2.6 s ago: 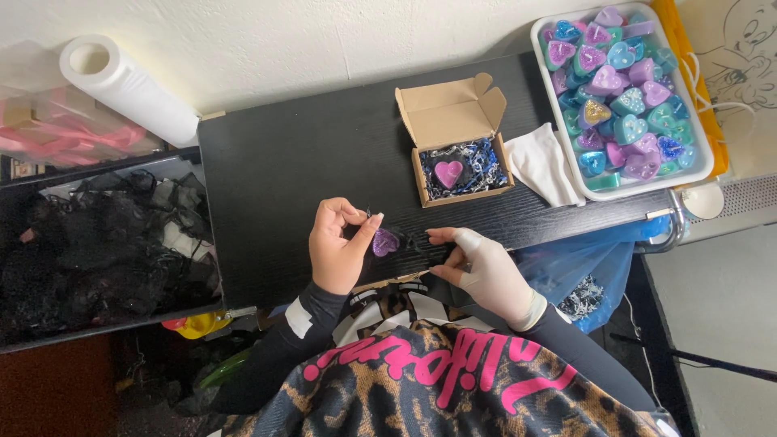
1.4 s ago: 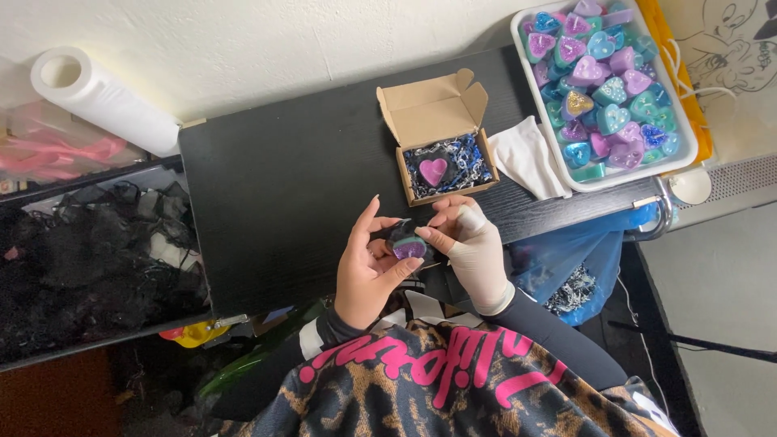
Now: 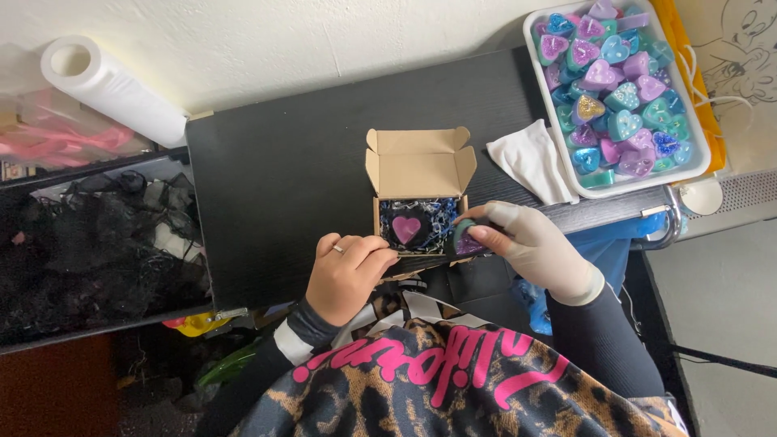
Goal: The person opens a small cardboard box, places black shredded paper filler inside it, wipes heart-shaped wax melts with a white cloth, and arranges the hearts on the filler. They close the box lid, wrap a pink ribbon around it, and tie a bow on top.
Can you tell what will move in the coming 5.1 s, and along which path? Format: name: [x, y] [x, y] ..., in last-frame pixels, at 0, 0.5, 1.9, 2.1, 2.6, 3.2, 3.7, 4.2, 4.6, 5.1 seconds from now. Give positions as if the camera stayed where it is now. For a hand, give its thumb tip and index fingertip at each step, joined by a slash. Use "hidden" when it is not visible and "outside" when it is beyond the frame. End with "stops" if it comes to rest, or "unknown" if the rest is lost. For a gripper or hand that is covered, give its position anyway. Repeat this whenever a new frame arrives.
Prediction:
small cardboard box: [419, 206] [409, 204] [406, 202] [407, 202] [411, 201] [410, 200] [409, 199] [409, 200] [410, 200] [399, 201]
purple wax heart in black mesh pouch: [467, 238] [435, 229] [429, 220] stops
left hand: [394, 262]/[392, 254] [391, 264]/[389, 258] [390, 264]/[392, 260] [389, 265]/[392, 260] [390, 266]/[392, 259] [392, 265]/[395, 260] [394, 266]/[393, 260] [394, 265]/[392, 260] [394, 265]/[390, 257] [401, 263]/[329, 185]
right hand: [475, 226]/[463, 218] [430, 229]/[428, 205] [434, 238]/[427, 204] [433, 233]/[427, 208] [455, 225]/[474, 184] [450, 249]/[448, 225] [447, 265]/[460, 243] [452, 248]/[459, 215] [437, 257]/[458, 224] [468, 200]/[459, 146]

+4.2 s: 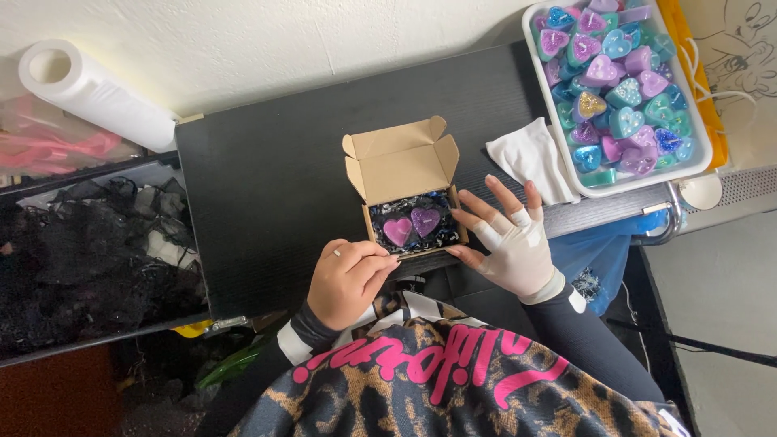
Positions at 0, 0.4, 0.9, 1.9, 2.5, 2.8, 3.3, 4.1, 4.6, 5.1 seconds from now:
small cardboard box: [408, 199] [408, 198] [397, 200] [403, 235] [399, 244] [403, 248] [403, 244] [416, 243] [416, 241] [398, 241]
purple wax heart in black mesh pouch: [425, 221] [425, 221] [425, 221] [409, 233] hidden hidden hidden hidden [418, 228] hidden
left hand: [393, 265]/[392, 261] [393, 265]/[389, 257] [401, 262]/[326, 185] [389, 268]/[354, 200] [379, 261]/[362, 213] [389, 286]/[370, 227] [399, 278]/[347, 227] [389, 253]/[362, 226] [381, 255]/[364, 243] [386, 244]/[350, 229]
right hand: [453, 247]/[459, 213] [437, 256]/[458, 222] [469, 199]/[459, 142] [423, 292]/[433, 197] [430, 296]/[439, 205] [443, 289]/[436, 215] [451, 266]/[435, 206] [473, 216]/[453, 209] [471, 197]/[453, 194] [451, 245]/[437, 233]

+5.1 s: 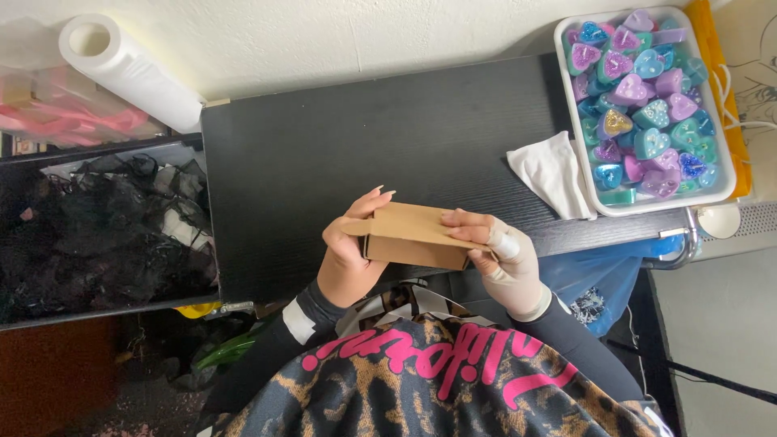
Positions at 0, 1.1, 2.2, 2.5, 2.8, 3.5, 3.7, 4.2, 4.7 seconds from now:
small cardboard box: [416, 235] [423, 237] [415, 230] [422, 238] [434, 245] [440, 212] stops
blue plastic bag of shredded paper: [592, 284] [592, 284] [592, 284] [592, 284] [592, 284] [592, 284] [613, 301] [597, 301] [590, 302]
left hand: [402, 239]/[371, 219] [412, 250]/[364, 209] [400, 251]/[384, 209] [408, 262]/[398, 236] [423, 271]/[392, 189] [430, 252]/[427, 179] [449, 262]/[449, 215] [500, 317]/[515, 299] [491, 294]/[487, 276]
right hand: [469, 244]/[456, 232] [487, 206]/[458, 189] [461, 250]/[446, 216] [455, 262]/[456, 245] [481, 266]/[473, 263] [576, 278]/[610, 277] [552, 277]/[553, 273] [533, 260]/[527, 252] [535, 275]/[544, 267]

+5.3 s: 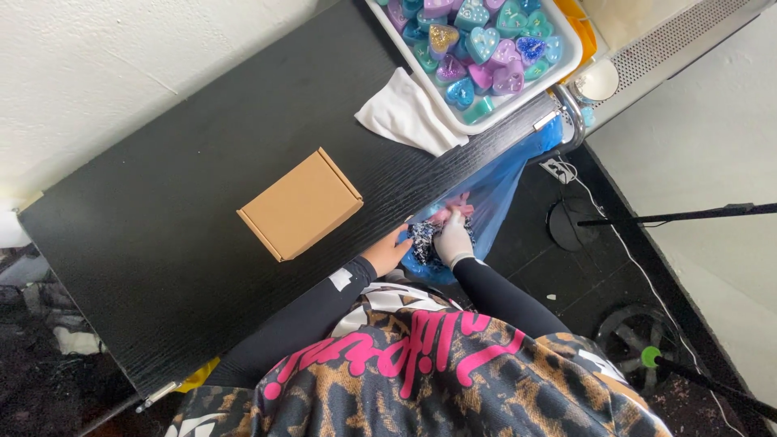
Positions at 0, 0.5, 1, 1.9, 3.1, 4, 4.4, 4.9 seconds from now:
pink satin ribbon: hidden hidden hidden [482, 190] [447, 215] [341, 224] [323, 229] [273, 336]
blue plastic bag of shredded paper: [467, 221] [460, 220] [459, 215] [462, 217] [450, 232] [369, 293] stops
left hand: [410, 240]/[406, 224] [408, 238]/[406, 223] [405, 236]/[405, 230] [402, 237]/[397, 250] [408, 246]/[403, 226] [261, 287]/[281, 296] [143, 349]/[142, 344] [260, 336]/[253, 352]
right hand: [441, 227]/[451, 207] [448, 214]/[447, 213] [443, 214]/[460, 195] [476, 198]/[485, 180] [445, 234]/[443, 235] [435, 151]/[436, 178] [484, 125]/[483, 145] [350, 255]/[329, 226]

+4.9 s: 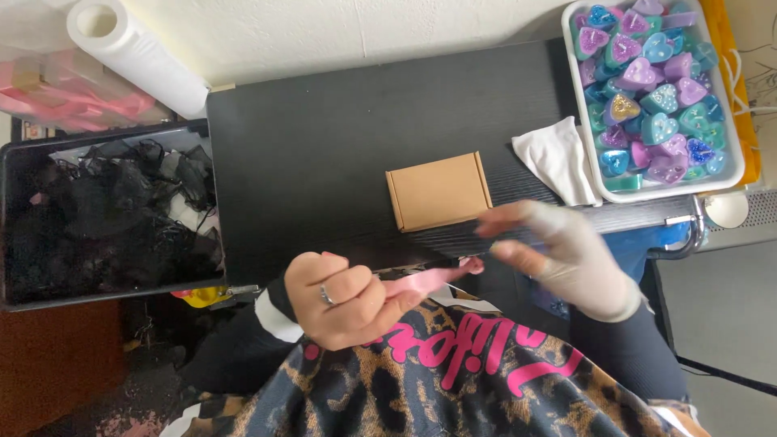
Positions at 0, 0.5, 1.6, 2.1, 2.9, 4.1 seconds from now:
small cardboard box: [438, 191] [438, 191] [438, 191] [426, 186] [394, 204] [418, 216]
pink satin ribbon: [425, 280] [443, 263] [437, 233] [354, 250] [371, 264] [460, 206]
left hand: [408, 276]/[409, 285] [406, 266]/[407, 237] [357, 242]/[358, 255] [313, 222]/[327, 237] [372, 222]/[391, 224] [379, 209]/[358, 192]
right hand: [498, 248]/[487, 216] [463, 265]/[441, 231] [525, 232]/[515, 193] [453, 221]/[448, 140] [459, 260]/[448, 181] [427, 235]/[434, 169]

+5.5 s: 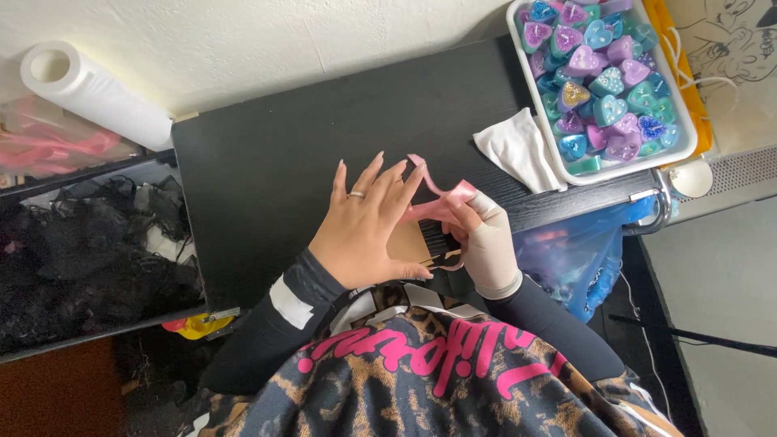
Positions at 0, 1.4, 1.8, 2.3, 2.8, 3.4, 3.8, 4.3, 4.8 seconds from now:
small cardboard box: [403, 237] [401, 237] [401, 236] [407, 233] [405, 220] [415, 235] [421, 221] [428, 220] [435, 228]
pink satin ribbon: [437, 206] [474, 211] [474, 212] [466, 218] [438, 202] [410, 221] [401, 219] [407, 220] [418, 226]
left hand: [431, 273]/[420, 168] [416, 286]/[434, 214] [416, 285]/[429, 208] [422, 277]/[431, 200] [421, 238]/[429, 201] [407, 226]/[396, 176] [394, 222]/[388, 183] [390, 214]/[392, 182] [401, 218]/[403, 188]
right hand: [455, 198]/[442, 199] [536, 186]/[529, 184] [537, 187]/[529, 184] [525, 222]/[536, 202] [360, 314]/[361, 302] [414, 198]/[405, 167] [425, 187]/[396, 172] [446, 231]/[461, 232] [467, 241]/[476, 259]

